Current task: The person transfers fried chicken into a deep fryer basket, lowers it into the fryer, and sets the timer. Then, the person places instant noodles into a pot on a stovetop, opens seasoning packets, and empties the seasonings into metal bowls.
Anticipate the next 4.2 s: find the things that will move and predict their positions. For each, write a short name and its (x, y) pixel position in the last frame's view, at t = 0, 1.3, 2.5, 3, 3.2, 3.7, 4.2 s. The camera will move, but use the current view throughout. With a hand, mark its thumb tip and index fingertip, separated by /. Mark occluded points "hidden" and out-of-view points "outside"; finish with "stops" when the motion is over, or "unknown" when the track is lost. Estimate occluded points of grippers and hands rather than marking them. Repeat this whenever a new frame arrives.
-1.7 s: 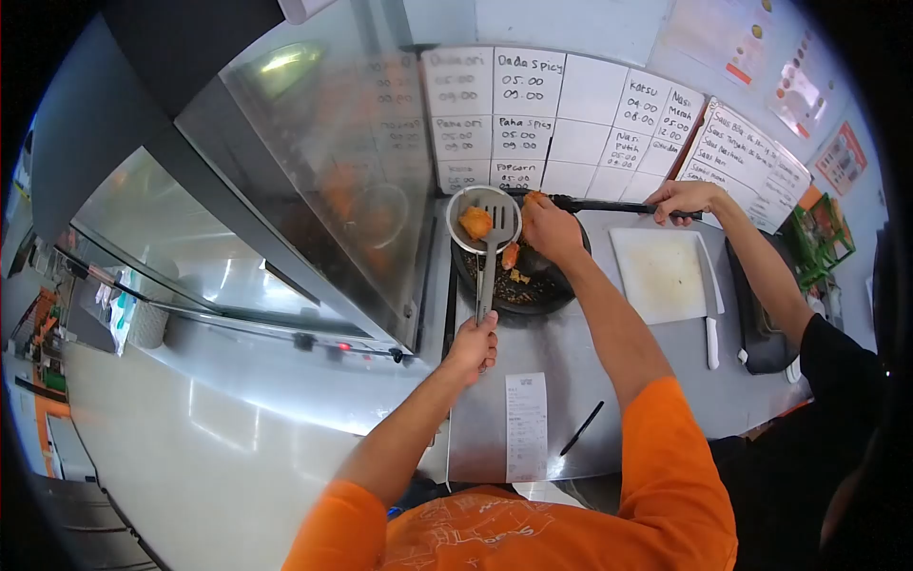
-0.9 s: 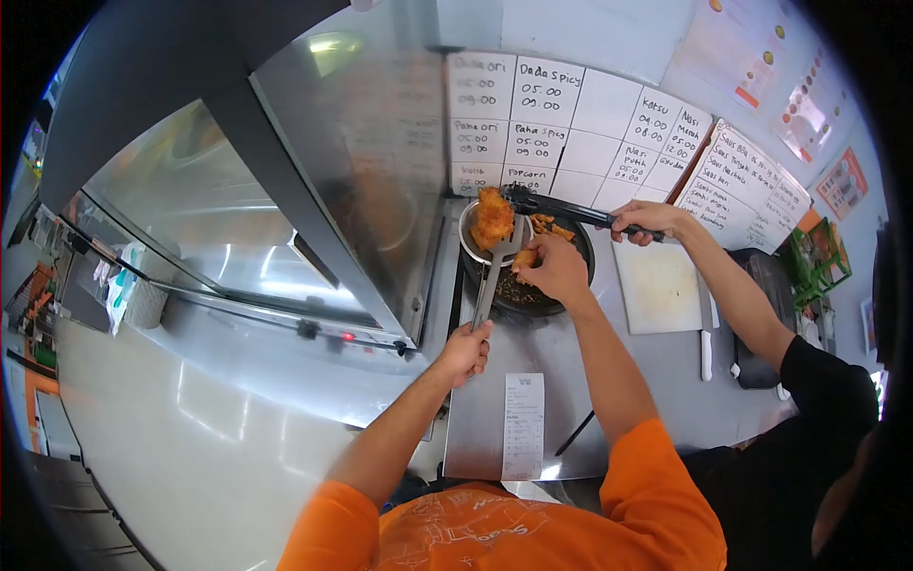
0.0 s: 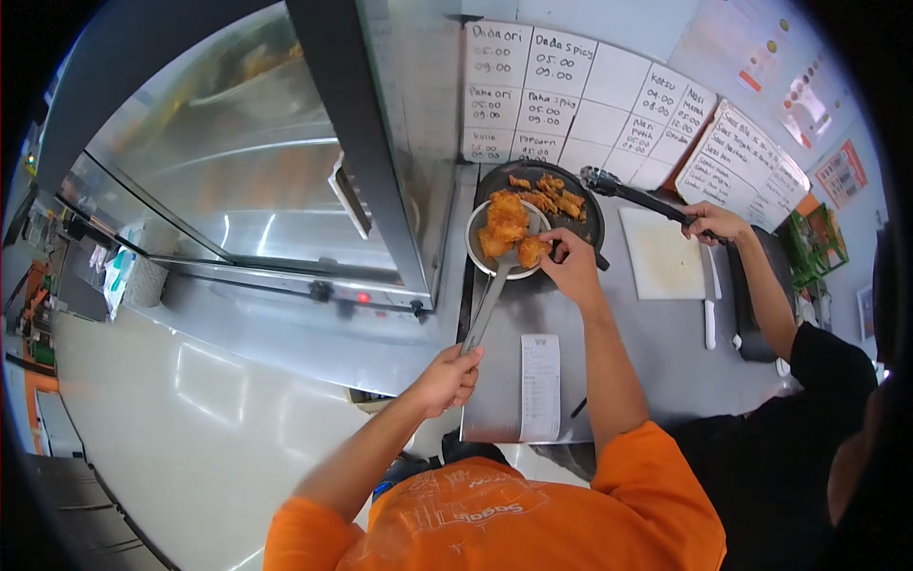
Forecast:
round metal mesh strainer: (509, 238) (91, 382) (45, 316) (40, 290) (40, 279) (45, 260) (55, 257)
gray slotted spatula: (508, 258) (95, 397) (46, 319) (41, 293) (41, 282) (45, 262) (55, 259)
small fried chicken piece: (532, 251) (93, 382) (47, 312) (41, 288) (41, 277) (46, 258) (56, 257)
pile of fried chicken pieces: (502, 226) (91, 378) (43, 315) (37, 290) (37, 279) (42, 260) (54, 255)
left hand: (481, 344)/(469, 360) (100, 450)/(106, 457) (47, 338)/(48, 343) (40, 308)/(40, 312) (41, 295)/(41, 299) (44, 274)/(43, 276) (54, 265)/(53, 268)
right hand: (543, 256)/(545, 241) (199, 356)/(208, 356) (100, 311)/(103, 308) (108, 312)/(110, 312) (122, 315)/(125, 314) (69, 271)/(71, 271) (64, 287)/(67, 287)

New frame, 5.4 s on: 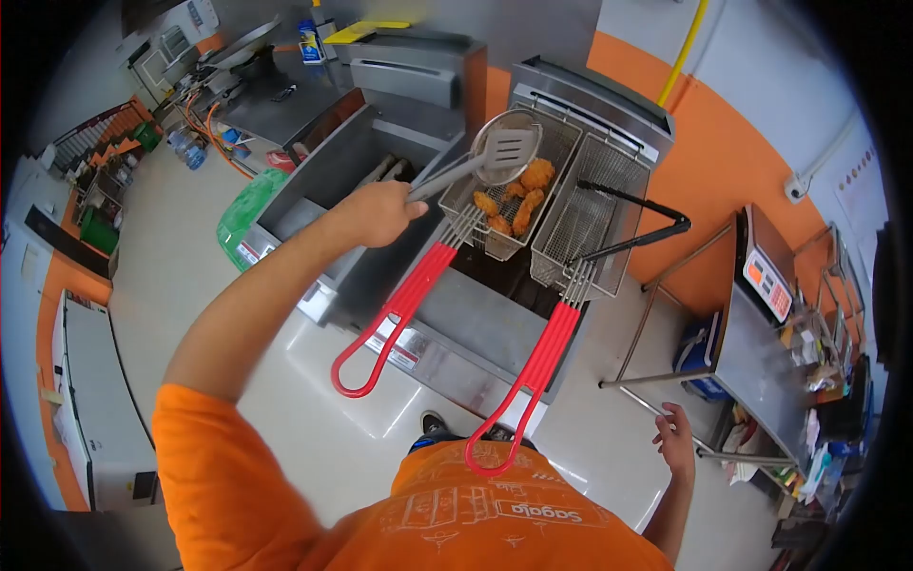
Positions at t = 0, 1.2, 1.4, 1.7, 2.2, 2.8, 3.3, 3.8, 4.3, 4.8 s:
round metal mesh strainer: (505, 150) (607, 144) (587, 120) (292, 82) (138, 209) (124, 183) (169, 125) (210, 101) (239, 87) (240, 87)
gray slotted spatula: (508, 148) (612, 143) (591, 124) (292, 82) (138, 182) (146, 160) (173, 123) (216, 91) (241, 84) (235, 85)
left hand: (424, 201)/(405, 192) (633, 248)/(624, 252) (610, 242)/(603, 254) (293, 246)/(317, 273) (156, 270)/(159, 274) (131, 226)/(133, 231) (163, 160)/(168, 158) (173, 138)/(178, 136) (167, 178)/(169, 177) (174, 169)/(175, 170)
right hand: (658, 417)/(663, 404) (608, 216)/(597, 232) (584, 207)/(572, 225) (322, 192)/(341, 195) (154, 225)/(160, 228) (146, 191)/(151, 192) (164, 155)/(168, 152) (200, 122)/(205, 119) (225, 112)/(233, 108) (226, 111)/(231, 110)

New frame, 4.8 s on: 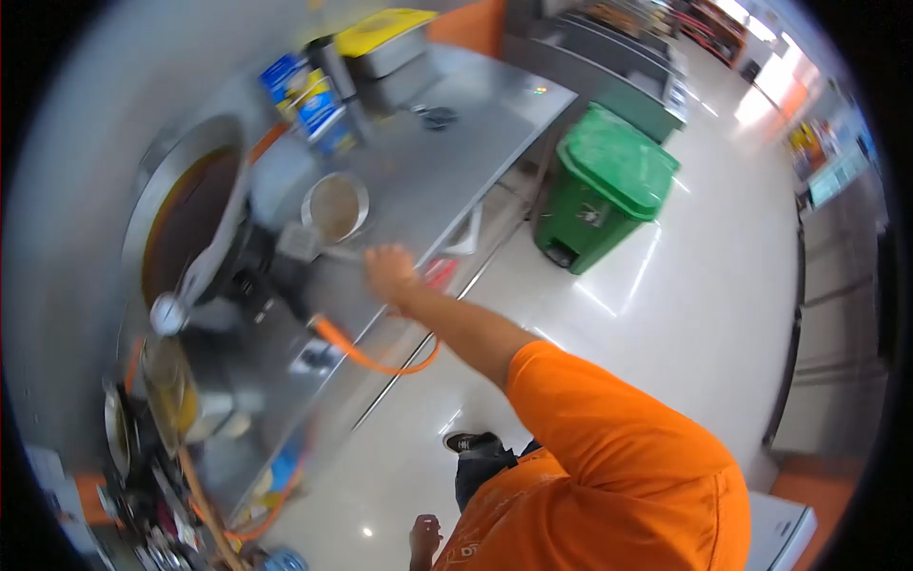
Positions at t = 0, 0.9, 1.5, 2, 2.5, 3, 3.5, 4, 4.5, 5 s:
steel fryer cabinet door: hidden hidden (681, 91) (675, 80) (678, 80) (701, 95) (699, 144) (695, 152) stops
left hand: (436, 516)/(434, 516) (695, 221)/(690, 224) (702, 112)/(699, 114) (673, 78)/(668, 81) (671, 78)/(669, 80) (706, 115)/(708, 123) (712, 135)/(714, 145) stops
right hand: (374, 271)/(377, 257) (749, 246)/(749, 253) (769, 263)/(769, 265) (758, 112)/(759, 109) (737, 116)/(733, 111) (702, 89)/(704, 90) (633, 129)/(635, 134) (613, 124)/(619, 129) stops

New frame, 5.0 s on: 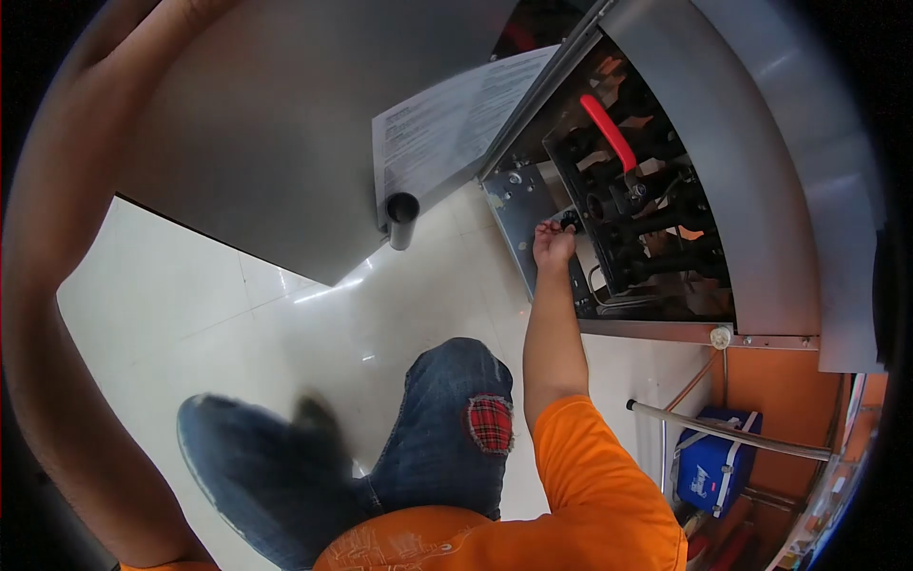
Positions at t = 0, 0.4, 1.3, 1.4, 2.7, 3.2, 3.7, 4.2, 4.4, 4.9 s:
left hand: (180, 39)/(169, 10) (173, 34)/(166, 8) (198, 13)/(195, 4) (208, 2)/(210, 0) (823, 352)/(802, 346) (332, 3)/(338, 15) (187, 25)/(187, 40) (195, 1)/(191, 17) outside/(199, 14) unknown
right hand: (576, 224)/(558, 219) (573, 225)/(559, 217) (570, 226)/(552, 219) (552, 234)/(539, 232) unknown

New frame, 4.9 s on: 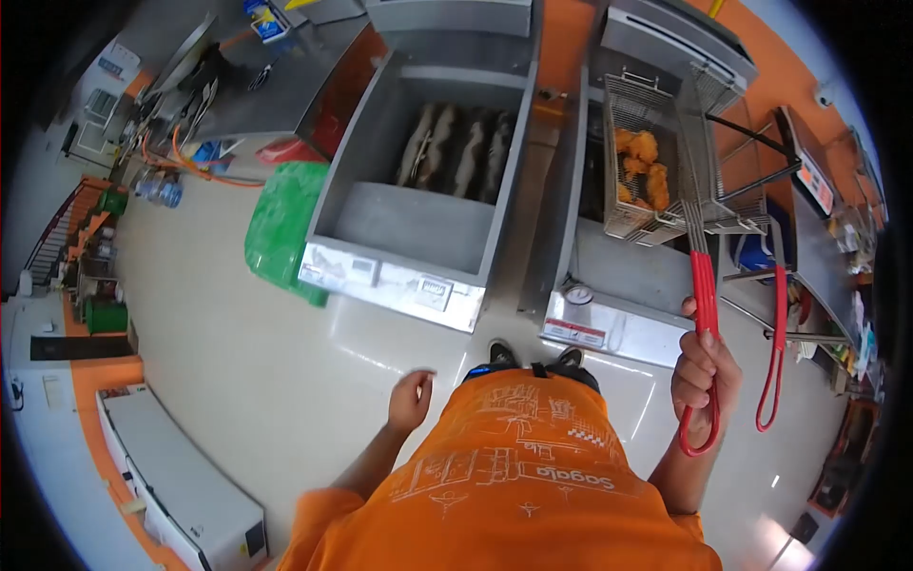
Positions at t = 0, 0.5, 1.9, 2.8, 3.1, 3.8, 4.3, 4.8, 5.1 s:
pile of fried chicken pieces: (641, 166) (632, 170) (607, 158) stops
wire fryer basket with red handle: (652, 161) (639, 170) (610, 160) stops
left hand: (428, 378)/(430, 373) (438, 330)/(434, 302) (447, 334)/(437, 300) (447, 337)/(438, 300) (447, 334)/(436, 299) (458, 343)/(441, 301) (446, 341)/(432, 307) (449, 341)/(432, 303) (452, 339)/(433, 298)
right hand: (708, 327)/(691, 302) (686, 294)/(672, 274) (611, 295)/(607, 278) (641, 300)/(627, 298) (651, 317)/(638, 317) (640, 327)/(634, 322) (640, 331)/(636, 324) (649, 335)/(645, 339) (655, 340)/(649, 349)

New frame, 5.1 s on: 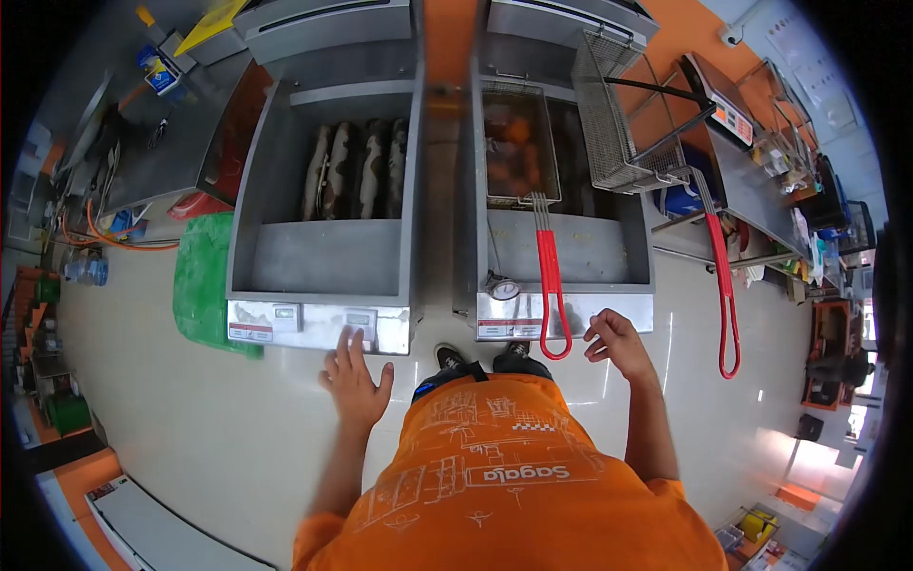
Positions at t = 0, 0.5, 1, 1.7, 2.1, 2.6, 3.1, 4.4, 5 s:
left hand: (388, 366)/(358, 330) (380, 371)/(351, 330) (374, 375)/(353, 332) (364, 375)/(352, 332) (373, 392)/(359, 356) (474, 463)/(478, 449) (289, 506)/(289, 497) (131, 416)/(134, 417) (97, 371)/(100, 373)
right hand: (594, 315)/(591, 325) (606, 324)/(602, 329) (603, 337)/(599, 342) (595, 356)/(590, 357) (593, 375)/(589, 383) (501, 464)/(496, 442) (358, 436)/(367, 433) (125, 309)/(130, 305) (77, 276)/(78, 277)

